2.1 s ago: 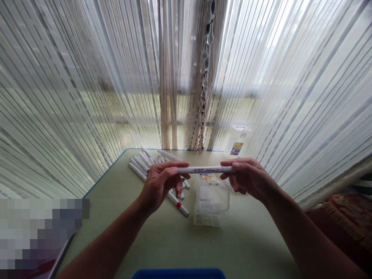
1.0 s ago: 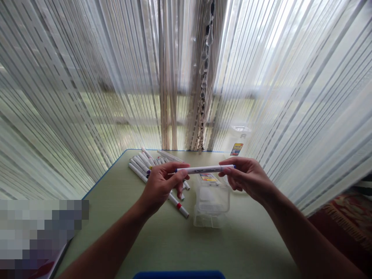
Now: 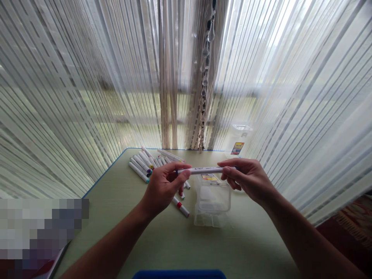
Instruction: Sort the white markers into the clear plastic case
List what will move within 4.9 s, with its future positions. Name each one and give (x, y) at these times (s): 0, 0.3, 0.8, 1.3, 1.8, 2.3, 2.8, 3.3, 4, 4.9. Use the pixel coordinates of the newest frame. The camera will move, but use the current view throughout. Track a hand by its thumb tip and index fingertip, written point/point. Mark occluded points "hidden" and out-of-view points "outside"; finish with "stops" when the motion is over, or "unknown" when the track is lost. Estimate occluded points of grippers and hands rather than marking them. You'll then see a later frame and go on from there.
left hand: (191, 172)/(192, 170) (191, 173)/(193, 170) (188, 170)/(192, 167) (187, 167)/(191, 167) (190, 170)/(191, 168) (192, 170)/(191, 170) (193, 173)/(193, 170) (193, 172)/(193, 170) (192, 171)/(193, 169) (183, 163)/(189, 162)
right hand: (223, 169)/(218, 165) (224, 169)/(219, 165) (226, 167)/(221, 166) (229, 164)/(220, 163) (224, 168)/(219, 164) (224, 166)/(218, 164) (223, 169)/(218, 166) (222, 171)/(218, 166) (220, 171)/(218, 169) (227, 165)/(219, 162)

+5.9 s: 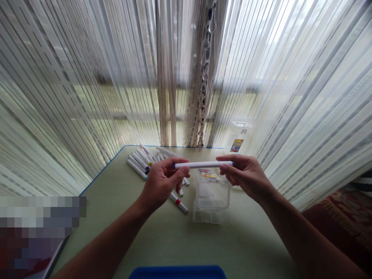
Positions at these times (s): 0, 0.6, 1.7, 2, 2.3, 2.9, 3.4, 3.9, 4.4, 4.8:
left hand: (191, 169)/(190, 163) (191, 168)/(189, 165) (185, 163)/(187, 163) (181, 161)/(187, 160) (180, 160)/(187, 160) (187, 165)/(189, 163) (192, 170)/(189, 167) (188, 165)/(188, 165) (187, 165)/(188, 164) (180, 161)/(186, 161)
right hand: (219, 167)/(215, 160) (220, 165)/(215, 163) (224, 163)/(217, 160) (228, 160)/(218, 157) (228, 159)/(218, 158) (223, 163)/(218, 160) (217, 169)/(217, 164) (219, 165)/(217, 163) (223, 161)/(218, 161) (229, 159)/(218, 158)

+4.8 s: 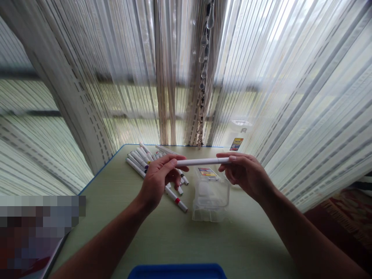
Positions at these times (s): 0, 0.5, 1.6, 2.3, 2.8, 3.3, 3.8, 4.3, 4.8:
left hand: (179, 160)/(185, 159) (187, 163)/(187, 161) (183, 160)/(186, 160) (189, 166)/(190, 167) (188, 164)/(189, 165) (184, 161)/(189, 161) (187, 164)/(190, 160) stops
right hand: (228, 158)/(218, 156) (221, 160)/(216, 160) (225, 159)/(217, 158) (220, 163)/(216, 163) stops

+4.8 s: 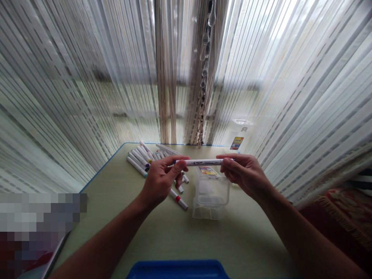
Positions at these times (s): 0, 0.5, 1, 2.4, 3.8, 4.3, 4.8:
white marker with blue ends: (204, 162) (203, 160) (210, 163) (209, 166) (209, 161) (231, 171) (271, 219)
left hand: (188, 163)/(190, 161) (187, 165)/(185, 159) (210, 175)/(208, 163) (198, 168)/(196, 163) (186, 159)/(184, 162) (174, 158)/(185, 162) (194, 184)/(199, 164)
right hand: (223, 160)/(217, 158) (221, 161)/(216, 155) (218, 163)/(211, 158) (228, 177)/(227, 166) (228, 161)/(227, 158) (260, 183)/(258, 172) (313, 239)/(301, 222)

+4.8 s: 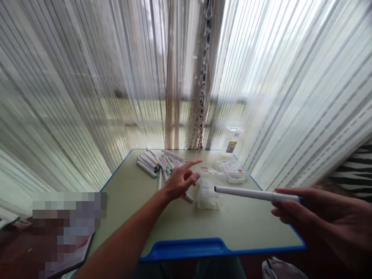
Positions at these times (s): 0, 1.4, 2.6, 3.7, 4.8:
white marker with blue ends: (256, 195) (207, 187) stops
white marker with red band: (184, 195) (184, 195) (184, 195) (182, 191) (177, 192)
left hand: (200, 175)/(202, 161) (206, 179)/(208, 172) (184, 162)/(182, 168) (183, 195)/(189, 193) (181, 194)/(186, 194)
right hand: (278, 199)/(272, 191) (204, 191)/(208, 193) (216, 153)/(214, 160) (213, 159)/(214, 167) (211, 162)/(215, 170)

